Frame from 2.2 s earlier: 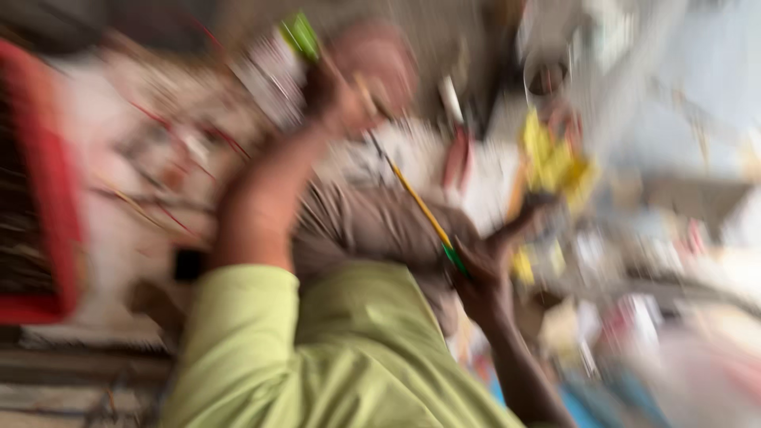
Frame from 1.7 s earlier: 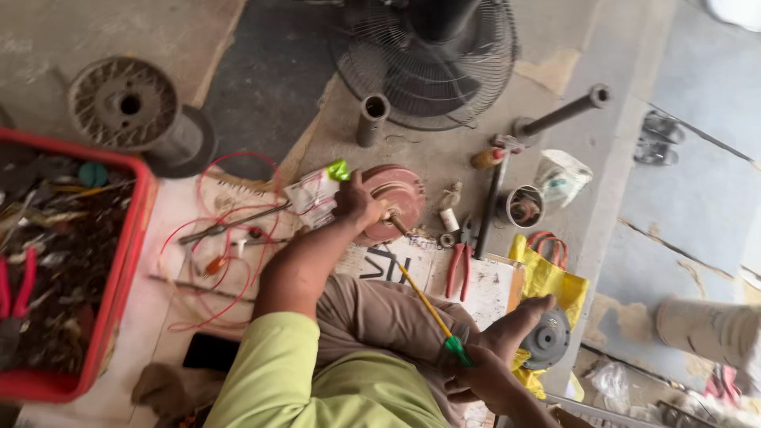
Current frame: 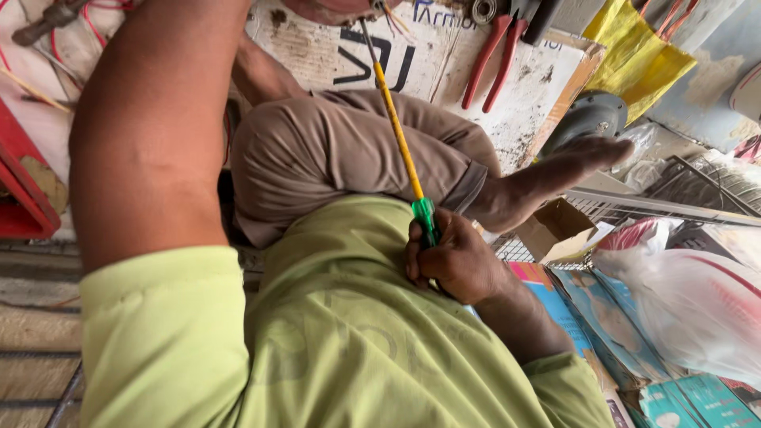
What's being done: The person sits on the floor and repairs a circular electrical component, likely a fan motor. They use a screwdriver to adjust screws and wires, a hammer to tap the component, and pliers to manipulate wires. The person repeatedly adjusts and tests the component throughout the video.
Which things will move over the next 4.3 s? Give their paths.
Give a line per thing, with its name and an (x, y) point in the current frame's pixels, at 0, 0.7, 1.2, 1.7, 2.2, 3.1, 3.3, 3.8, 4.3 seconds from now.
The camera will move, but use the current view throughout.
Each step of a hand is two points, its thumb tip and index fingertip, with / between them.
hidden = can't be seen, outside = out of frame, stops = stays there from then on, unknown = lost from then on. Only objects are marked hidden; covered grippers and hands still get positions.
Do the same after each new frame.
long yellow screwdriver with green handle: (402, 143) (419, 145) (515, 62) outside outside stops
right hand: (419, 266)/(413, 238) (431, 231)/(425, 202) (493, 171)/(494, 157) outside outside outside outside outside outside

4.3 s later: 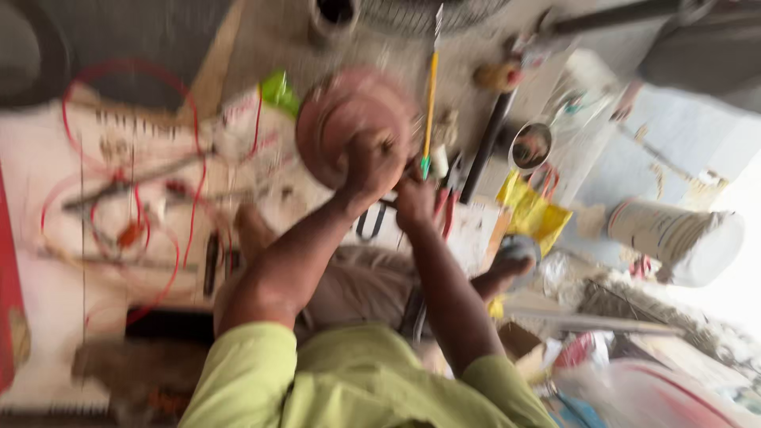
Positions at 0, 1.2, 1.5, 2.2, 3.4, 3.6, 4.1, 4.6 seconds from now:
round maroon fan motor: (357, 127) (368, 184) (364, 178) (382, 193) (329, 180) (333, 170) (329, 175) (322, 156)
left hand: (392, 135)/(387, 144) (321, 164)/(307, 177) (309, 157)/(313, 161) (337, 181)/(357, 175) (356, 204)/(316, 157) (349, 219)/(309, 179) (337, 203)/(302, 174) (348, 170)/(306, 140)
right hand: (390, 158)/(392, 144) (367, 221)/(410, 165) (361, 201)/(407, 149) (403, 208)/(426, 177) (369, 205)/(369, 201) (373, 198)/(373, 196) (376, 188)/(363, 197) (357, 180)/(346, 188)

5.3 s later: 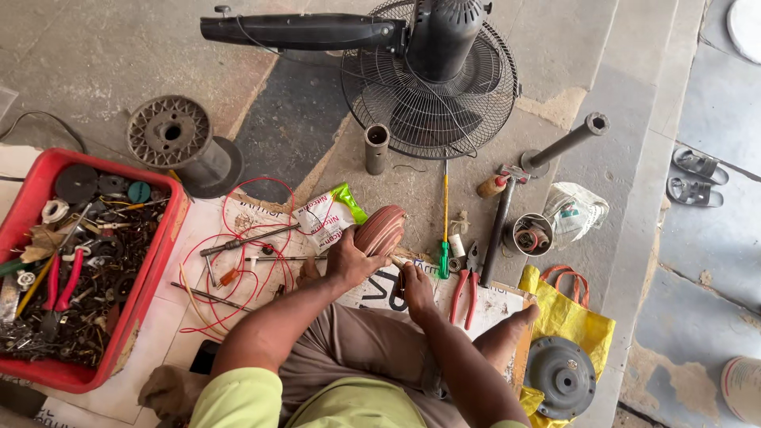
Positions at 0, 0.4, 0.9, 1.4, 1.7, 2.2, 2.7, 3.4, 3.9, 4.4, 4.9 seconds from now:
round maroon fan motor: (378, 234) (378, 233) (380, 239) (390, 239) (399, 234) (405, 242) (389, 246) (379, 245) (380, 247) (382, 247) (385, 239)
hammer with black handle: (498, 224) (498, 224) (498, 224) (498, 224) (498, 224) (498, 224) (498, 224) (498, 224) (499, 241) (506, 226) (578, 219)
left hand: (391, 256)/(363, 223) (375, 263)/(357, 232) (398, 235)/(379, 217) (406, 252)/(384, 226) (416, 244)/(392, 222) (410, 261)/(394, 236) (400, 262)/(380, 231) (360, 241)/(356, 234) (361, 260)/(353, 262) (364, 263)/(352, 266) (397, 264)/(372, 220)
right hand: (407, 255)/(396, 265) (400, 250)/(389, 266) (395, 255)/(390, 272) (374, 286)/(401, 258) (381, 273)/(402, 260) (381, 274)/(404, 268) (376, 273)/(387, 268) (409, 262)/(407, 260) (496, 259)/(506, 265) (500, 250)/(500, 252) (543, 267)/(555, 248)

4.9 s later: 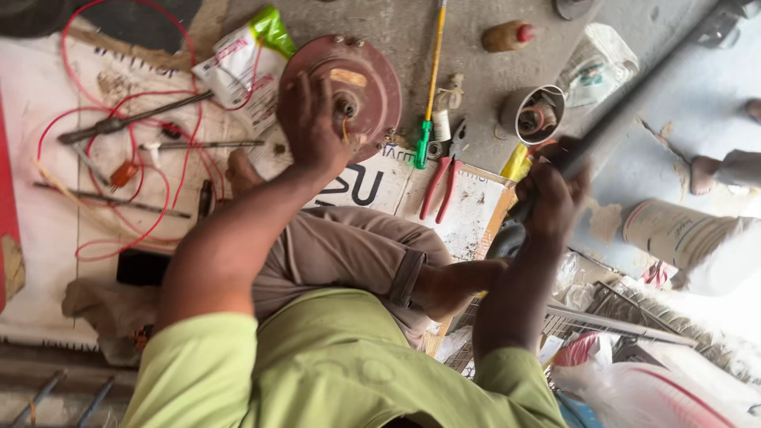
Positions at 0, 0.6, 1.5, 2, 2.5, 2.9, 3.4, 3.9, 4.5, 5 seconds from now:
round maroon fan motor: (341, 97) (343, 99) (341, 101) (341, 111) (340, 95) (337, 101) (340, 108) (336, 98) (339, 97) (351, 116)
hammer with black handle: (618, 113) (411, 134) (416, 135) (408, 120) (404, 126) (406, 122) (408, 118) (471, 142) (450, 116) (421, 96)
left hand: (358, 132)/(321, 70) (362, 146)/(336, 78) (322, 135)/(312, 47) (368, 139)/(323, 70) (342, 105)/(353, 46) (333, 135)/(322, 55) (343, 141)/(327, 59) (337, 144)/(323, 54) (389, 114)/(368, 77) (387, 125)/(376, 153)
right hand: (541, 161)/(562, 136) (412, 150)/(416, 118) (409, 153)/(418, 121) (403, 152)/(415, 118) (397, 152)/(402, 120) (404, 149)/(413, 116) (396, 146)/(404, 112) (450, 148)/(469, 107) (443, 103)/(445, 90) (395, 149)/(383, 149)

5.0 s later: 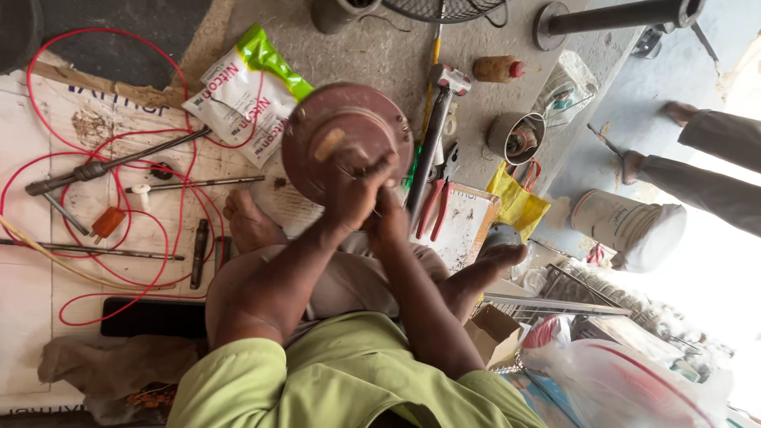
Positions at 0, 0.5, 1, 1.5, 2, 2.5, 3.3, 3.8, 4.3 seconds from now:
round maroon fan motor: (347, 143) (374, 165) (374, 168) (370, 167) (371, 169) (375, 168) (372, 168) (374, 168) (364, 174)
left hand: (388, 155)/(378, 183) (347, 140)/(332, 153) (324, 115)/(326, 129) (315, 151)/(301, 132) (311, 130)/(300, 110) (300, 128)/(298, 124) (307, 132)/(303, 126) (307, 137)/(311, 134) (365, 157)/(370, 148)
right hand: (390, 172)/(376, 171) (444, 156)/(423, 161) (394, 196)/(420, 156) (372, 200)/(419, 153) (377, 202)/(424, 156) (384, 203)/(427, 157) (382, 201)/(428, 157) (377, 198)/(422, 153) (390, 216)/(384, 196)

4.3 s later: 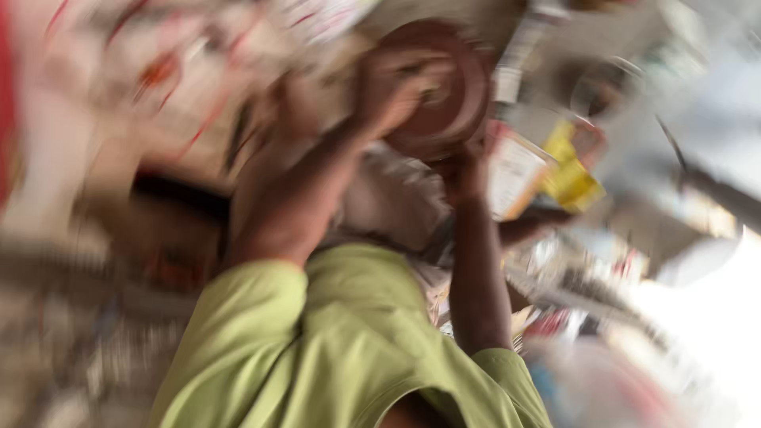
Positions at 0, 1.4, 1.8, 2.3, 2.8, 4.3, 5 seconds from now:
round maroon fan motor: (426, 89) (393, 77) stops
left hand: (432, 68)/(440, 59) (342, 94)/(348, 88) (297, 78)/(295, 65) (352, 119)/(351, 110) (322, 88)/(319, 81) (108, 84)/(88, 65) unknown
right hand: (436, 152)/(436, 127) (465, 371)/(461, 356) (486, 269)/(485, 267) (507, 235)/(506, 234) (607, 154)/(609, 149) (604, 151)/(609, 156) (604, 164)/(608, 166)

